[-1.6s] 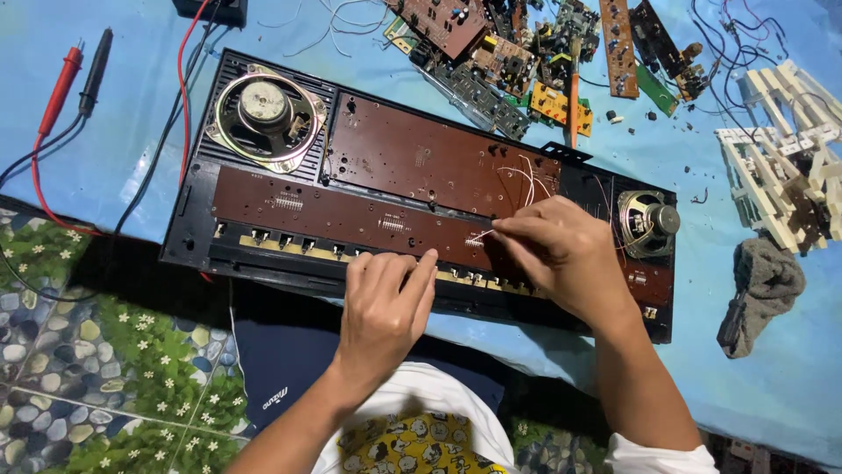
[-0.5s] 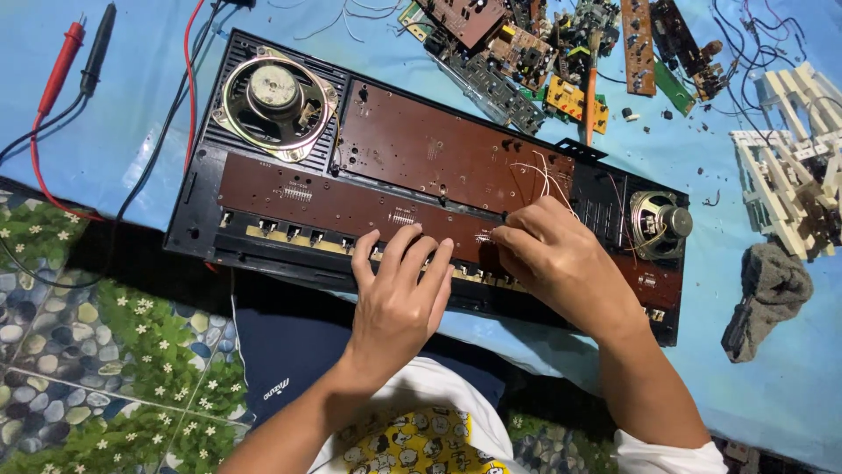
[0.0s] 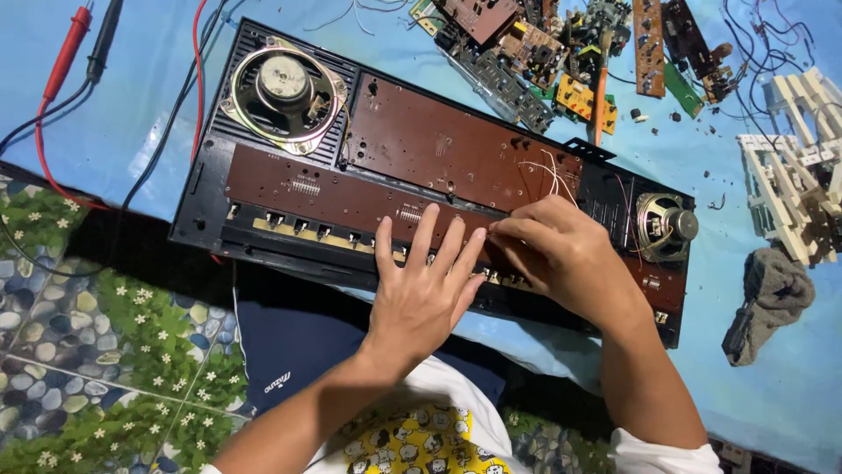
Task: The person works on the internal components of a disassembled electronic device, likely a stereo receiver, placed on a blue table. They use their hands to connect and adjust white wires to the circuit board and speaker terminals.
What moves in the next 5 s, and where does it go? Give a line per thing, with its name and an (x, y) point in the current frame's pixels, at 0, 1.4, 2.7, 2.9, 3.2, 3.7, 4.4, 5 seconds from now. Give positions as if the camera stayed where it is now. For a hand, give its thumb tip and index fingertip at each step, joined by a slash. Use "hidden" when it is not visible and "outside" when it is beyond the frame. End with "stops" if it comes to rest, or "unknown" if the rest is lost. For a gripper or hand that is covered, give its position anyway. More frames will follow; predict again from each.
short white wire: hidden (490, 225) hidden hidden hidden (523, 228) (679, 229) (705, 242)
left hand: (481, 273)/(480, 230) (479, 274)/(483, 235) (477, 274)/(482, 234) (476, 273)/(482, 235) (477, 273)/(479, 235) (475, 277)/(476, 238) (461, 309)/(476, 273) (448, 315)/(471, 283)
right hand: (508, 239)/(499, 231) (505, 203)/(499, 209) (495, 207)/(493, 198) (496, 206)/(493, 202) (491, 201)/(491, 196) (523, 189)/(524, 177) (704, 227)/(708, 219) (727, 230)/(734, 222)

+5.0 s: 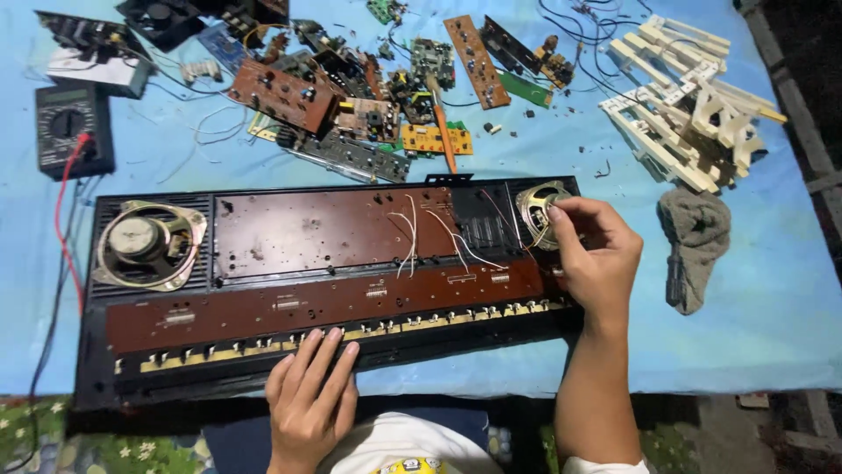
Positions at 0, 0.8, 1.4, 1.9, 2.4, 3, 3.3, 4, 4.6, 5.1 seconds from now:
short white wire: (542, 232) (586, 263) (576, 243) (547, 213) (516, 200) (424, 205) (468, 196) hidden hidden hidden
left hand: (349, 378)/(353, 345) (307, 398)/(317, 379) (220, 335)/(236, 314) (225, 323)/(243, 302) (223, 331)/(231, 313) (194, 364)/(199, 353) (167, 354)/(180, 334) (162, 345)/(178, 323) (170, 342)/(177, 320) (169, 351)/(173, 330)
right hand: (554, 215)/(558, 206) (603, 245)/(611, 237) (594, 222)/(603, 214) (568, 202)/(577, 193) (536, 190)/(545, 177) (446, 185)/(445, 170) (477, 171)/(478, 157) (455, 65)/(454, 60) (441, 42)/(444, 39) (397, 17)/(396, 9)

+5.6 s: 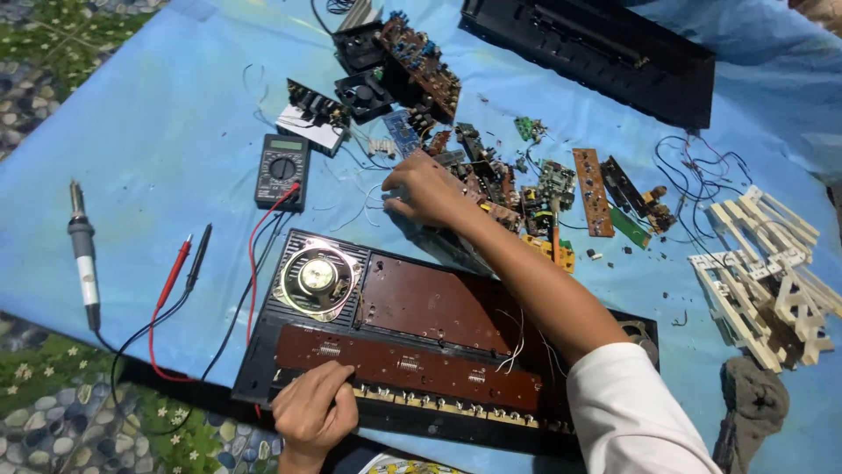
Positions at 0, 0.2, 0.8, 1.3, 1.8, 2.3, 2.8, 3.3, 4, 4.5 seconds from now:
longer white wire: hidden (369, 200) (379, 185) (386, 295) (445, 338) (384, 380) (447, 371) (460, 360) (465, 401) (496, 427)
left hand: (337, 380)/(346, 369) (330, 383)/(341, 375) (324, 396)/(331, 385) (365, 348)/(331, 308) (396, 358)/(398, 394) (345, 358)/(356, 394) (412, 343)/(420, 376) (431, 364)/(433, 398) (439, 418)/(445, 393) (463, 454)/(479, 434)
right hand: (392, 202)/(392, 192) (385, 203)/(385, 200) (423, 175)/(420, 174) (435, 284)/(432, 279) (488, 318)/(486, 307) (533, 328)/(530, 324) (450, 370)/(440, 358) (463, 362)/(457, 360) (482, 404)/(476, 396) (512, 432)/(518, 435)

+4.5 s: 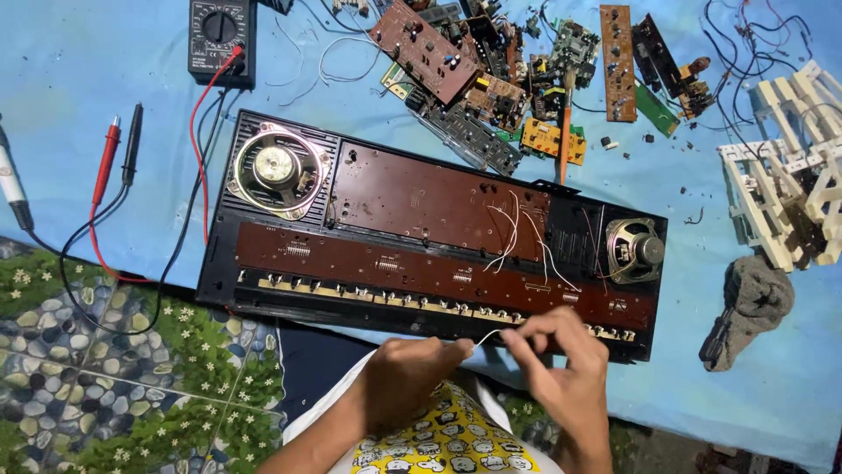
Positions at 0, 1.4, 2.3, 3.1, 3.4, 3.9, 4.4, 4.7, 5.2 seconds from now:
longer white wire: (492, 333) (486, 256) (485, 257) (488, 256) (485, 254) (478, 246) (474, 255) stops
left hand: (454, 357)/(472, 342) (412, 299)/(424, 288) (431, 300)/(448, 276) (433, 298)/(446, 275) (427, 292)/(444, 270) (430, 305)/(439, 267) stops
right hand: (509, 338)/(515, 341) (462, 273)/(465, 277) (461, 269)/(465, 278) (453, 267)/(457, 274) (451, 270)/(455, 279) (473, 253)/(473, 246) (496, 211)/(501, 207) (489, 217)/(496, 205) (493, 218)/(499, 214)

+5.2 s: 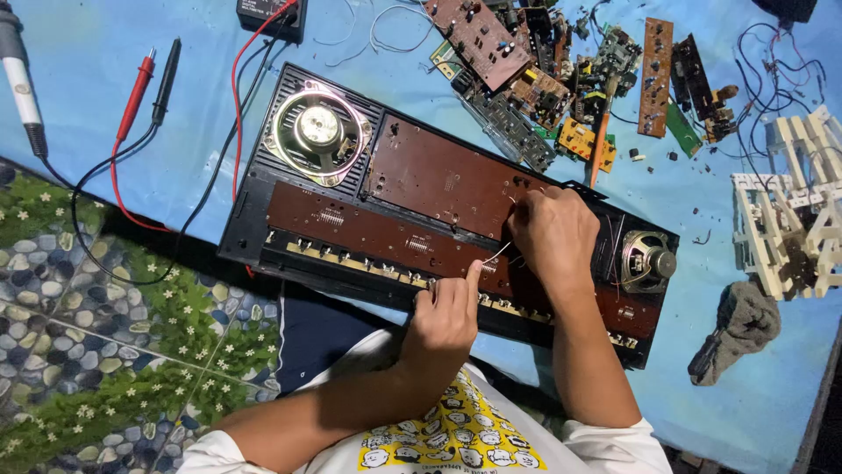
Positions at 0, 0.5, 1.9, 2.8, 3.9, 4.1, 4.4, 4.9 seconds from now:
right hand: (524, 213)/(531, 210) (527, 207)/(536, 208) (530, 214)/(538, 206) (530, 212)/(542, 209) (521, 198)/(530, 191) (522, 197)/(530, 187) (521, 214)/(517, 196) (519, 203)/(528, 176)

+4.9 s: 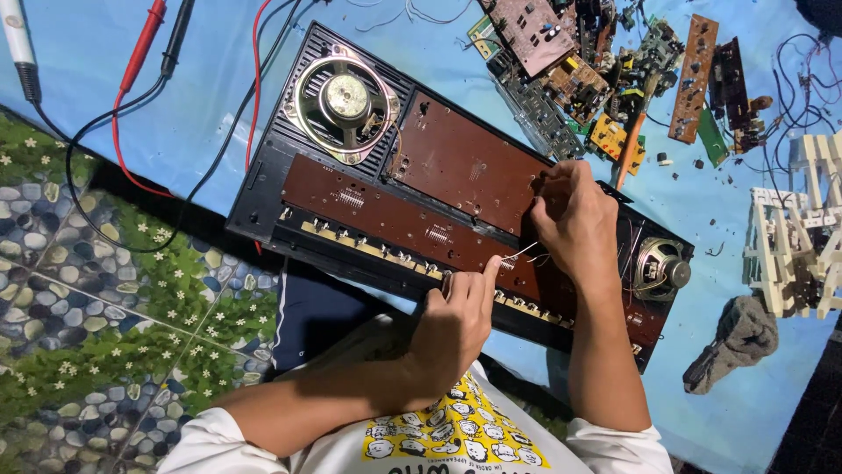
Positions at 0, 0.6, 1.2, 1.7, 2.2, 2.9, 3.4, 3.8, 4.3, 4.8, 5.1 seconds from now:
longer white wire: (529, 248) (530, 246) (529, 245) (527, 246) (525, 241) (533, 231) (532, 229) stops
right hand: (541, 202)/(557, 175) (542, 199)/(564, 176) (543, 199)/(565, 182) (542, 197)/(563, 181) (531, 186)/(550, 180) (548, 212)/(552, 191) (547, 205)/(546, 187) (540, 209)/(542, 185) (538, 210)/(539, 186) (536, 205)/(536, 186) (532, 201)/(532, 185)

